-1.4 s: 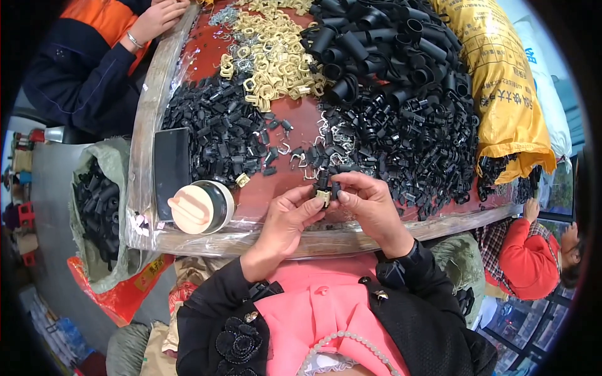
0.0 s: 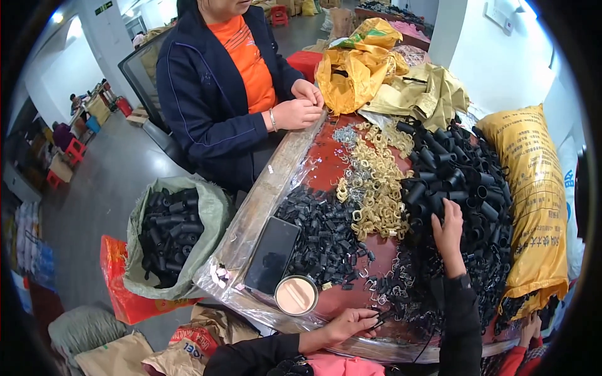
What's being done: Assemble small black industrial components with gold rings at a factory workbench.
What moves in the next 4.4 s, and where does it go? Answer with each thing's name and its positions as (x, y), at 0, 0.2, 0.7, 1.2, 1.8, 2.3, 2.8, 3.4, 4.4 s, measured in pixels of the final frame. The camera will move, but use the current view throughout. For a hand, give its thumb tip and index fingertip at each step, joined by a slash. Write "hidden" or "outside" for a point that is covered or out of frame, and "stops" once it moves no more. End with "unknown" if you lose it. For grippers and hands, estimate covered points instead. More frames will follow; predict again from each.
black latch insert with gold ring: (379, 320) (382, 328) (379, 316) (375, 320) (377, 308) (381, 307) hidden hidden hidden
black slotted plastic tube: hidden hidden (401, 320) (393, 324) (391, 317) (391, 316) (391, 312) (396, 342) hidden
left hand: (373, 319)/(381, 317) (376, 328)/(382, 322) (374, 314)/(379, 308) (379, 319)/(380, 315) (383, 318)/(377, 289) (384, 318)/(379, 287) (384, 313)/(382, 291) (389, 340)/(385, 310) (392, 340)/(401, 317)
right hand: (435, 218)/(444, 202) (434, 223)/(444, 207) (406, 327)/(406, 312) (396, 331)/(398, 318) (396, 321)/(395, 311) (401, 330)/(386, 295) (399, 323)/(386, 292) (410, 347)/(390, 324) outside

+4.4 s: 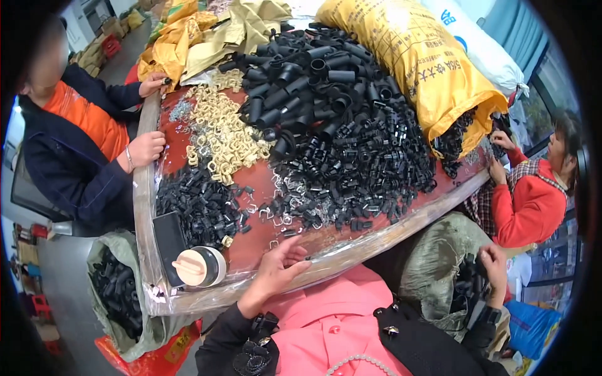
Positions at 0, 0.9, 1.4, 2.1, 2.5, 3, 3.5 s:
small black plastic insert: hidden hidden hidden (250, 243) (231, 262) (233, 260) (242, 267)
left hand: (304, 264)/(297, 235) (258, 246)/(253, 228) (261, 260)/(258, 243) (256, 263)/(246, 242) (235, 268)/(232, 254) (241, 268)/(241, 252) (256, 267)/(251, 259)
right hand: (478, 257)/(479, 254) (291, 129)/(288, 116) (305, 157)/(297, 141) (263, 251)/(263, 240) (265, 251)/(257, 244) (247, 230)/(243, 227) (258, 260)/(255, 254)

